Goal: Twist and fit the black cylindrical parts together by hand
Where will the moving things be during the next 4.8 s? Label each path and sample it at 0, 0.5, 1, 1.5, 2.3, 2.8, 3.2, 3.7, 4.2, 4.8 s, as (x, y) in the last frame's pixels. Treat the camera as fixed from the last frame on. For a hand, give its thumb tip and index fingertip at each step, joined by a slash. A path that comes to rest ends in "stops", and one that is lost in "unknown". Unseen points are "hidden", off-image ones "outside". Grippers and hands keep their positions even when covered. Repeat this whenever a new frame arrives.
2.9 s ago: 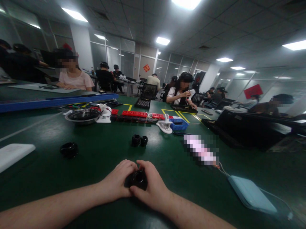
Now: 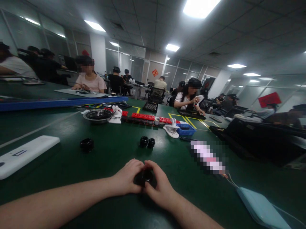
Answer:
right hand: (148, 185)/(145, 162) (148, 182)/(146, 162) (148, 183)/(145, 162) (148, 183)/(145, 163) (145, 179)/(146, 164) (145, 181)/(147, 162) (147, 182)/(144, 164) (148, 182)/(147, 161) (145, 183)/(147, 161) (146, 181)/(148, 162)

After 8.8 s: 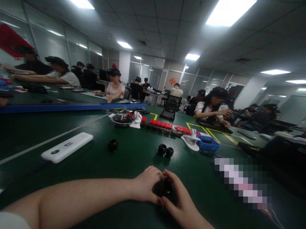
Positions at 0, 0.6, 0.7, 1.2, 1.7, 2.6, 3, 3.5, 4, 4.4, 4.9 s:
right hand: (166, 198)/(165, 173) (167, 194)/(167, 172) (167, 196)/(167, 172) (165, 193)/(167, 172) (167, 192)/(169, 170) (167, 195)/(166, 172) (166, 194)/(169, 171) (168, 193)/(169, 171) (168, 196)/(166, 173) (166, 191)/(167, 173) (166, 193)/(168, 172)

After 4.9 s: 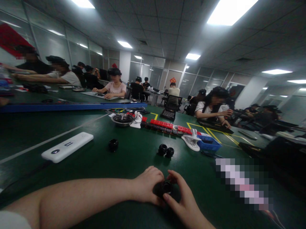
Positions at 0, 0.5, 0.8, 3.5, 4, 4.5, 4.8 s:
black cylindrical assembly: (164, 188) (165, 188) (164, 188) hidden hidden (163, 189) (165, 182)

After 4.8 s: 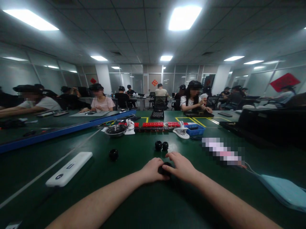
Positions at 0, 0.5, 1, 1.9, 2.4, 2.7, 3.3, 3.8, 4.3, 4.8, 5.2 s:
black cylindrical assembly: (165, 169) (167, 161) (167, 163) stops
left hand: (169, 179)/(166, 169) (167, 170)/(166, 163) (167, 170)/(166, 163) (168, 174)/(168, 164) stops
right hand: (165, 166)/(165, 159) (167, 165)/(166, 151) (166, 165)/(166, 150) (168, 167)/(163, 155) (168, 167)/(164, 157) (169, 166)/(163, 157) (170, 166)/(163, 155) (169, 167)/(163, 156) (169, 165)/(163, 157) (168, 165)/(163, 157) (167, 162)/(165, 155)

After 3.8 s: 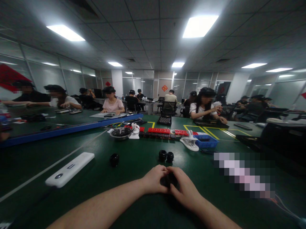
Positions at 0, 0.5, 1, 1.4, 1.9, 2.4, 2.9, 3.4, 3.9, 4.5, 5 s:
right hand: (173, 185)/(166, 171) (172, 182)/(167, 171) (172, 182)/(166, 172) (170, 178)/(169, 168) (170, 179)/(169, 167) (171, 183)/(168, 168) (172, 181)/(168, 168) (173, 181)/(167, 170) (172, 182)/(168, 170) (172, 182)/(167, 170) (171, 184)/(167, 168)

